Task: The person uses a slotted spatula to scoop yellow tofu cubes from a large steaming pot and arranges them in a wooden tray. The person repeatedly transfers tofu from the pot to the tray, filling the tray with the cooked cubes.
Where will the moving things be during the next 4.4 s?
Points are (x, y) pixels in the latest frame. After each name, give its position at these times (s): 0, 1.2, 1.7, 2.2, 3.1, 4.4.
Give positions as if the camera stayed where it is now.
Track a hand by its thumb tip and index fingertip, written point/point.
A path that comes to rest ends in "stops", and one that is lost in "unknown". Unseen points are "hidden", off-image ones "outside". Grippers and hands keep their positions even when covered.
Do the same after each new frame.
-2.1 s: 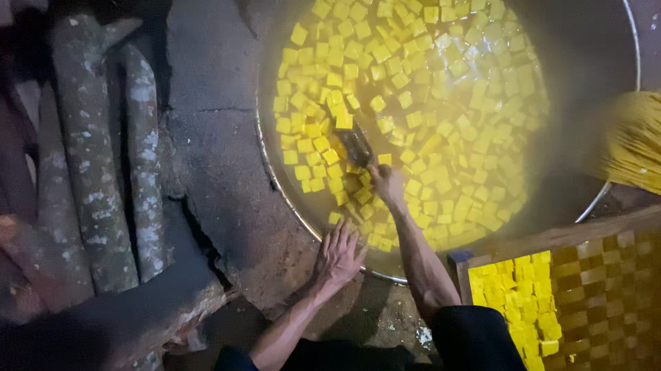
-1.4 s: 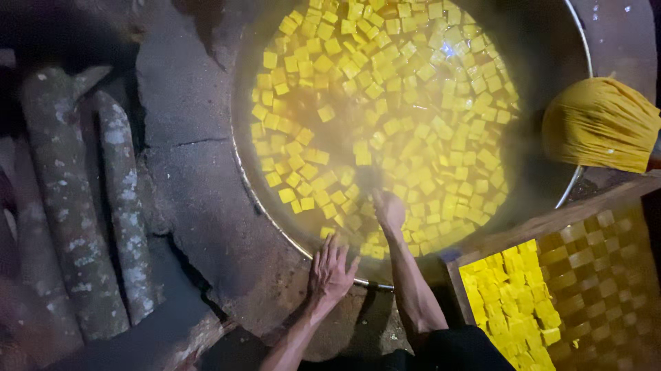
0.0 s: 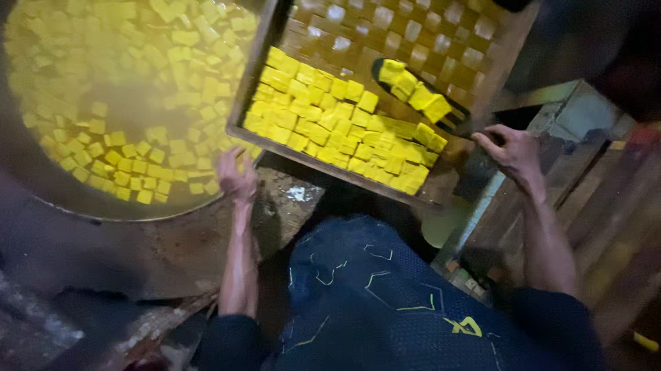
black slotted spatula: (429, 103) (503, 100) (493, 107) (189, 113) (147, 40) (519, 152)
scoop of yellow tofu cubes: hidden hidden hidden hidden (103, 1) (457, 112)
left hand: (247, 156)/(241, 149) (396, 104)/(407, 85) (319, 120)/(317, 107) (216, 170)/(202, 168) (211, 166)/(204, 167) (448, 119)/(452, 99)
right hand: (473, 137)/(480, 132) (528, 147)/(549, 142) (522, 157)/(535, 152) (228, 133)/(243, 145) (202, 74)/(209, 86) (524, 203)/(525, 204)

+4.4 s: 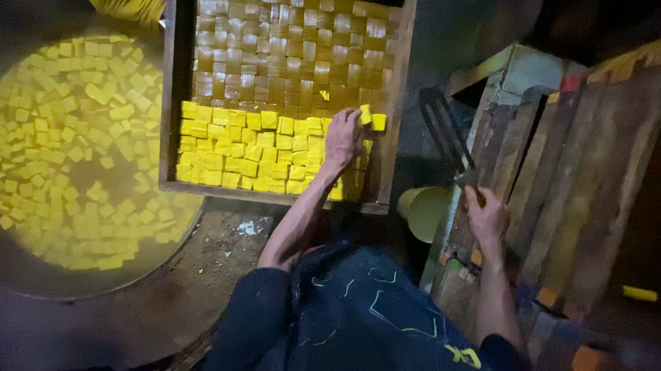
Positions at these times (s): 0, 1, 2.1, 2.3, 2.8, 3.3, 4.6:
black slotted spatula: (449, 139) (454, 138) (91, 193) (114, 188) (68, 194) (116, 178) hidden
left hand: (364, 126)/(360, 107) (388, 101)/(386, 95) (123, 250)/(109, 254) (109, 250)/(97, 252) (125, 255)/(119, 255) (134, 256)/(131, 256) (152, 265)/(136, 265)
right hand: (469, 190)/(474, 190) (473, 178)/(473, 187) (132, 194)/(154, 199) (135, 189)/(161, 185) (83, 199)/(99, 204) (140, 193)/(151, 191) (115, 198)/(131, 205)

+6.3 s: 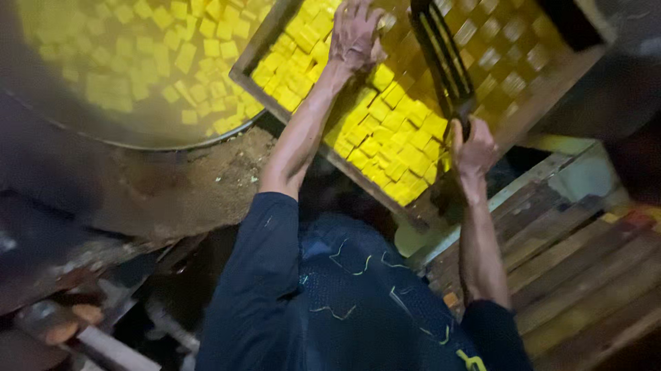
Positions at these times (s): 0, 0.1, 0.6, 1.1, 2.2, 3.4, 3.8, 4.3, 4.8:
black slotted spatula: (444, 62) (443, 61) outside (186, 64) outside (466, 109) (440, 120) (438, 116) (462, 106)
scoop of yellow tofu cubes: hidden hidden hidden hidden outside (384, 75) (384, 81) (394, 74) (387, 58)
left hand: (385, 33)/(390, 1) (392, 35)/outside (220, 109)/(206, 97) (165, 121)/(149, 114) (174, 134)/(160, 122) (363, 69)/(367, 48) (375, 106)/(376, 94) (403, 52)/(408, 44) (288, 102)/(289, 84)
right hand: (455, 120)/(469, 116) (455, 122)/(469, 119) (403, 86)/(410, 81) (212, 84)/(234, 91) (181, 27)/(195, 34) (483, 164)/(498, 160) (454, 175)/(467, 171) (453, 169)/(466, 164) (477, 161)/(491, 155)

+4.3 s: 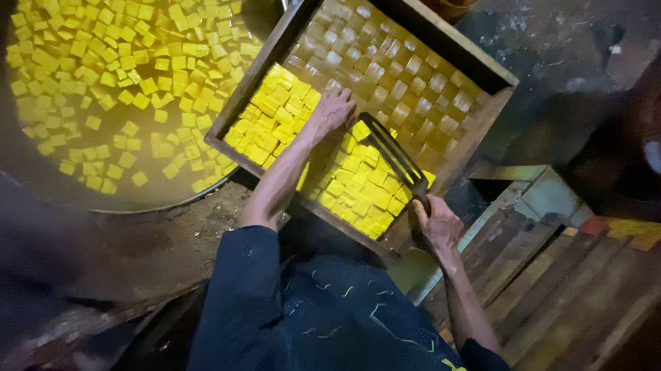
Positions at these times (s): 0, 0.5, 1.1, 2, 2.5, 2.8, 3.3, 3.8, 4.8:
black slotted spatula: (396, 157) (414, 146) (217, 118) (151, 135) (70, 99) (146, 113) (63, 58) (203, 81) (459, 171)
scoop of yellow tofu cubes: (351, 126) (341, 114) (341, 114) hidden hidden hidden hidden hidden hidden
scoop of yellow tofu cubes: hidden hidden hidden hidden (47, 88) (132, 105) (36, 40) (177, 57) (387, 155)
left hand: (355, 108)/(358, 101) (259, 158)/(259, 142) (148, 189)/(120, 182) (140, 189)/(123, 181) (143, 190)/(129, 182) (147, 193)/(128, 184) (146, 192)/(129, 186) (143, 209)/(133, 207) (370, 145)/(378, 127)
right hand: (418, 202)/(429, 196) (436, 192)/(449, 185) (273, 166)/(274, 162) (162, 146)/(181, 147) (105, 126)/(120, 131) (169, 136)/(186, 138) (96, 90)/(113, 95) (261, 137)/(265, 133) (481, 217)/(498, 219)

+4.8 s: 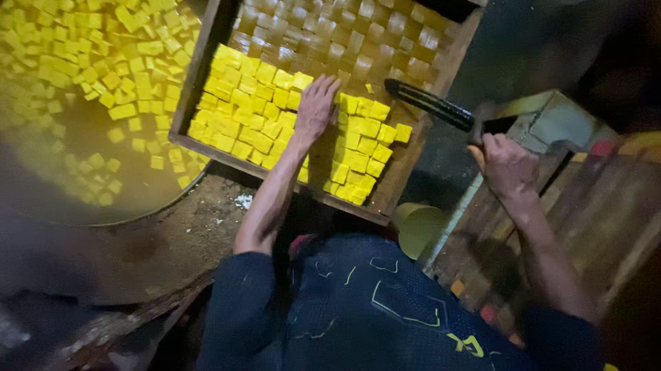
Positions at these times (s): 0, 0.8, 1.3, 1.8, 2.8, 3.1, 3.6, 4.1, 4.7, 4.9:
black slotted spatula: (436, 106) (453, 124) (450, 131) (298, 79) (97, 123) (72, 143) (140, 144) (51, 86) (184, 21) (280, 44)
scoop of yellow tofu cubes: hidden hidden hidden hidden hidden (65, 145) (65, 111) (64, 73) outside (267, 27)
left hand: (337, 100)/(340, 78) (414, 130)/(424, 116) (398, 129)/(408, 113) (190, 182)/(177, 180) (137, 201)/(121, 199) (142, 203)/(128, 200) (137, 205)/(118, 201) (157, 213)/(145, 209) (138, 211)/(121, 206) (143, 172)/(132, 167)
right hand: (469, 151)/(487, 149) (461, 186)/(475, 184) (458, 190)/(467, 189) (334, 136)/(337, 141) (97, 127)/(110, 118) (102, 144)/(117, 140) (149, 147)/(166, 146) (59, 114)/(80, 113) (228, 72)/(237, 75) (314, 77)/(327, 83)

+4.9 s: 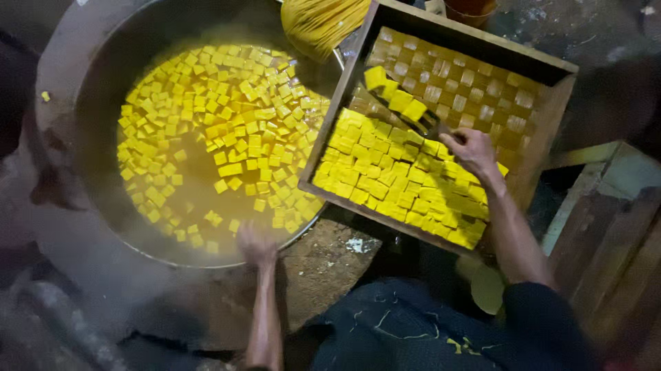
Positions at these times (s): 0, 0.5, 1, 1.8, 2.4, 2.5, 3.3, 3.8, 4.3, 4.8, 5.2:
black slotted spatula: (408, 108) (412, 101) (443, 121) (449, 128) (387, 141) (377, 142) (310, 151) (234, 173) (224, 185) (166, 131) (214, 171)
scoop of yellow tofu cubes: (396, 95) (376, 106) (381, 112) (375, 101) stops
scoop of yellow tofu cubes: hidden hidden hidden hidden hidden hidden hidden hidden hidden (150, 118) (208, 168)
left hand: (264, 221)/(255, 215) (352, 111)/(347, 95) (360, 101)/(362, 94) (374, 175)/(374, 159) (263, 236)/(255, 231) (258, 239)/(250, 235) (227, 246)/(218, 241) (243, 245)/(231, 239) (244, 242)/(232, 239) stops
right hand: (443, 135)/(448, 140) (444, 134)/(455, 127) (475, 161)/(485, 151) (472, 170)/(479, 166) (419, 179)/(426, 174) (410, 181)/(417, 175) (348, 182)/(357, 176) (270, 196)/(278, 201) (232, 197)/(241, 205) (183, 149)/(192, 156) (239, 185)/(253, 191)

